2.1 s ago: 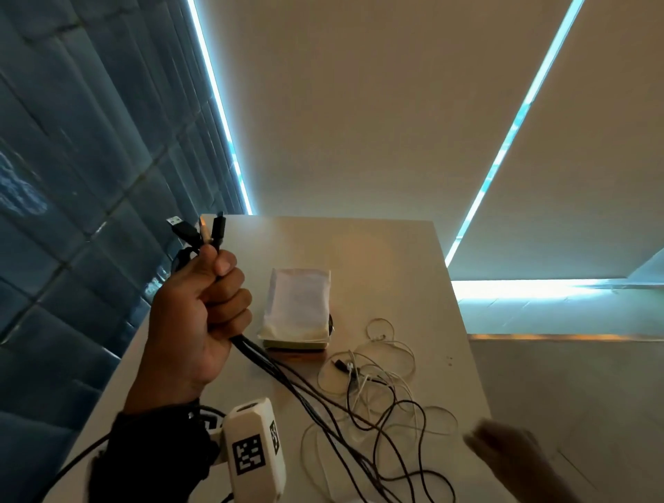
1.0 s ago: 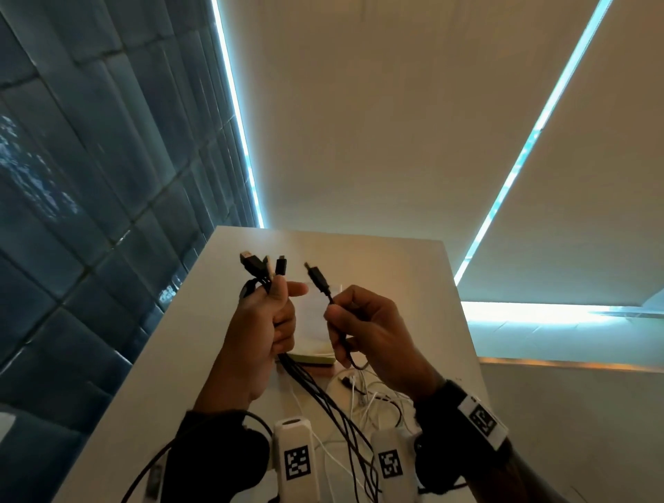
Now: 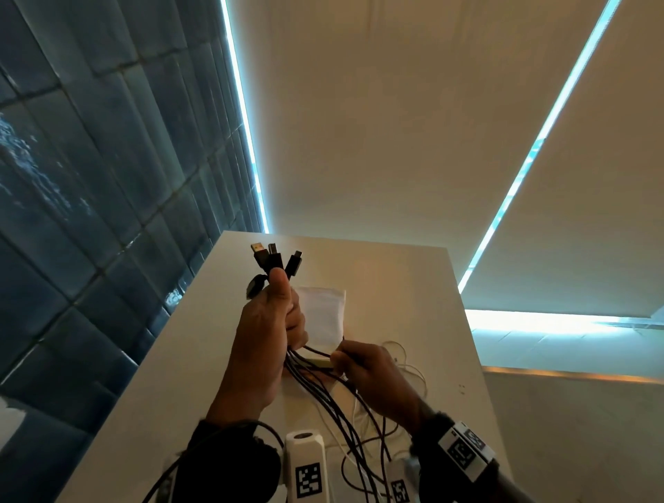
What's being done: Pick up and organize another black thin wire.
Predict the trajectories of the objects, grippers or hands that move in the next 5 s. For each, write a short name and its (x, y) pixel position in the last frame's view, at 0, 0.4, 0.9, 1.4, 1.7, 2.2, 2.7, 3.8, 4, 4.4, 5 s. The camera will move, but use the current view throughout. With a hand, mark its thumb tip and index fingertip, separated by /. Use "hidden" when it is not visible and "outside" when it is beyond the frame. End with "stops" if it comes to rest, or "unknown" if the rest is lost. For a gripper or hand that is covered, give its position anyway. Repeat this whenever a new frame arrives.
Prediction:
bundle of mostly black cables: (301, 375) (291, 362) (299, 368) (290, 366) (280, 368) (277, 369) (287, 366) (273, 367) (279, 365) (286, 373) (276, 374)
thin black wire: (326, 355) (334, 355) (321, 314) (316, 345) (321, 354) (330, 324) (315, 331) (319, 338) (319, 290) (294, 343) (310, 354)
left hand: (280, 268)/(284, 320) (266, 263)/(277, 301) (280, 275)/(295, 308) (257, 272)/(269, 307) (249, 272)/(261, 309) (251, 271)/(262, 304) (252, 274)/(270, 302) (250, 274)/(261, 307) (254, 271)/(266, 304) (247, 274)/(263, 306) (244, 275)/(257, 314)
right hand: (334, 353)/(337, 374) (354, 363)/(356, 381) (338, 315)/(332, 330) (331, 350)/(329, 366) (347, 371)/(350, 388) (373, 338)/(367, 350) (328, 342)/(326, 356) (358, 351)/(353, 366) (350, 307)/(343, 317) (311, 346)/(310, 358) (332, 363)/(327, 375)

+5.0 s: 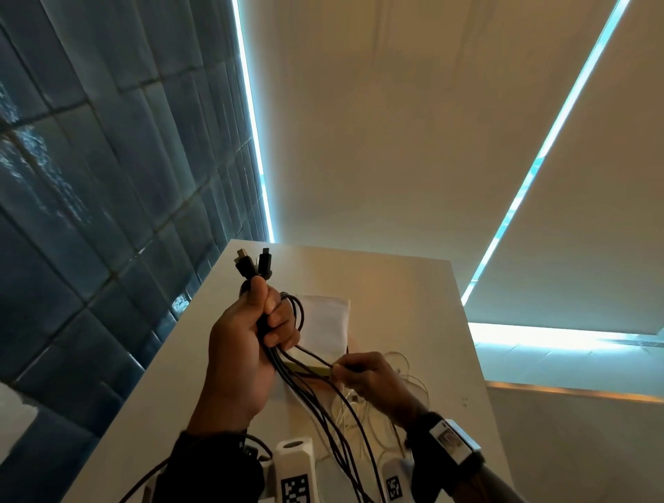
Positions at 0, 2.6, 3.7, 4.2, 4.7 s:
bundle of mostly black cables: (284, 371) hidden (403, 365) (342, 346) (373, 359)

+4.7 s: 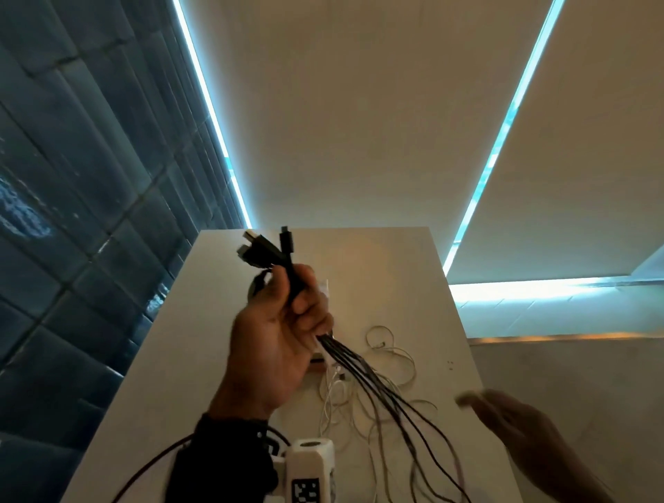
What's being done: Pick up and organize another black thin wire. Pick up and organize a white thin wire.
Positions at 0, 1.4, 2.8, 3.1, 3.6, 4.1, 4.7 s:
bundle of mostly black cables: (338, 353) (266, 361) (298, 375) (293, 370) (278, 352) (269, 355) (280, 350)
thin white wire: (382, 371) (382, 371) (326, 356) (330, 365) (303, 327) (328, 327) (300, 330)
left hand: (283, 266)/(315, 279) (216, 275)/(223, 287) (293, 288)/(303, 304) (286, 284)/(303, 295) (241, 266)/(254, 302) (239, 279)/(229, 313) (245, 264)/(245, 303)
right hand: (503, 405)/(462, 390) (419, 391)/(445, 410) (305, 294)/(301, 307) (302, 304)/(299, 322) (325, 326)/(328, 346) (349, 331)/(345, 347) (320, 333)/(323, 352)

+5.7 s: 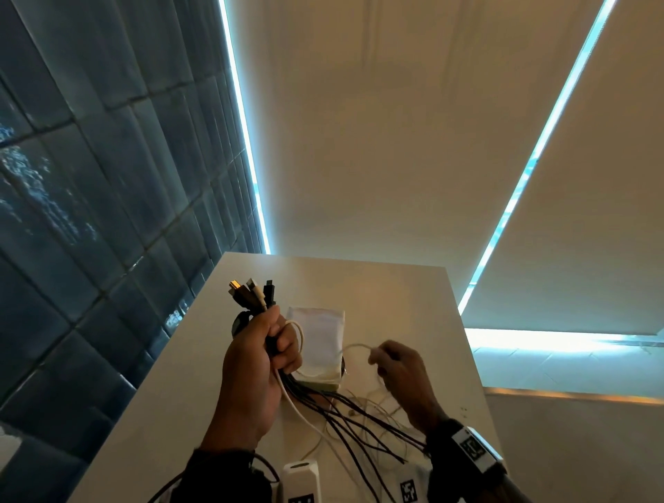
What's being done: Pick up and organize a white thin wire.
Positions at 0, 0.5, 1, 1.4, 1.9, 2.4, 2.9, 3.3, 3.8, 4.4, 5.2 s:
bundle of mostly black cables: (299, 392) (303, 386) (300, 384) (296, 382) (305, 387) (301, 378) (288, 388) (287, 393) (306, 386) (297, 383) (308, 387)
thin white wire: (342, 351) (313, 355) (325, 368) (325, 369) (323, 298) (324, 351) (321, 366) (320, 374) (307, 351) (318, 364) (328, 316)
left hand: (277, 308)/(275, 336) (279, 308)/(284, 331) (273, 302)/(268, 334) (273, 300)/(266, 334) (284, 308)/(287, 334) (271, 301)/(271, 329) (250, 306)/(245, 338) (257, 307)/(250, 339) (277, 306)/(279, 331) (266, 303)/(265, 336) (287, 307)/(292, 334)
right hand: (373, 352)/(368, 365) (328, 362)/(326, 376) (355, 381)/(353, 397) (354, 384)/(354, 398) (351, 320)/(342, 328) (339, 357)/(335, 374) (360, 374)/(361, 396) (371, 370)/(365, 384) (329, 359)/(319, 365) (345, 376)/(339, 392) (356, 317)/(349, 325)

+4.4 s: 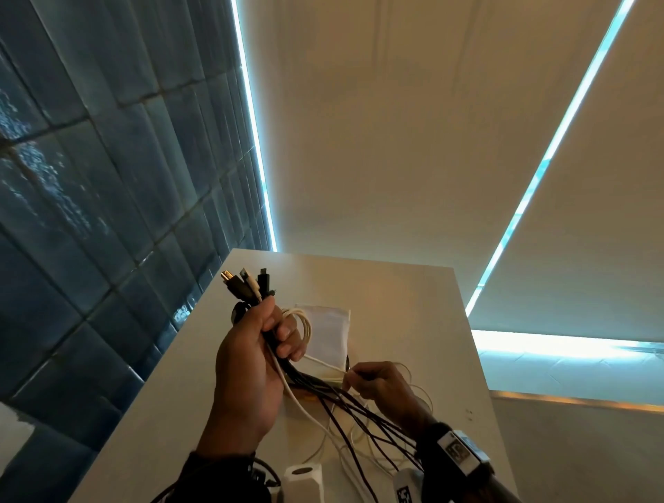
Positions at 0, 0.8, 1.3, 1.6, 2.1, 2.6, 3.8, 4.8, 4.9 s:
bundle of mostly black cables: (300, 380) (311, 384) (313, 373) (311, 381) (299, 383) (304, 395) (319, 406) (345, 410) (355, 409)
thin white wire: (322, 362) (332, 314) (321, 344) (324, 353) (321, 361) (336, 327) (343, 358) (353, 358) (356, 352)
left hand: (271, 299)/(269, 332) (292, 304)/(296, 331) (278, 294)/(280, 322) (276, 299)/(277, 332) (265, 307)/(263, 338) (291, 311)/(295, 337) (334, 341)/(300, 347) (340, 356)/(323, 358) (350, 357)/(335, 363)
right hand: (348, 375)/(342, 390) (360, 316)/(354, 323) (341, 355)/(332, 362) (345, 357)/(341, 375) (351, 366)/(350, 384) (361, 322)/(357, 336) (357, 345)/(352, 350) (370, 354)/(380, 368) (363, 356)/(374, 372)

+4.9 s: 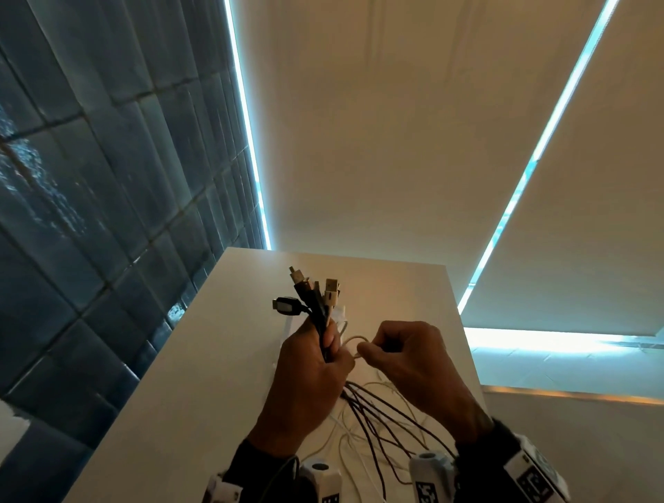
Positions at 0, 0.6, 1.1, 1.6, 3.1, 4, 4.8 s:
bundle of mostly black cables: (351, 394) (328, 387) (306, 378) (313, 374) (288, 381) (275, 370) (313, 376)
thin white wire: (351, 340) (342, 342) (332, 335) (321, 327) (323, 353) (298, 353) (328, 322)
left hand: (345, 346)/(331, 350) (331, 340)/(308, 344) (312, 334)/(282, 334) (319, 333)/(281, 329) (270, 335)/(250, 333) (245, 305)/(226, 324) (303, 296)/(299, 331)
right hand: (358, 344)/(369, 360) (373, 340)/(380, 351) (387, 333)/(388, 333) (351, 340)/(342, 330) (429, 360)/(446, 379) (587, 416)/(613, 444) (321, 368)/(321, 369)

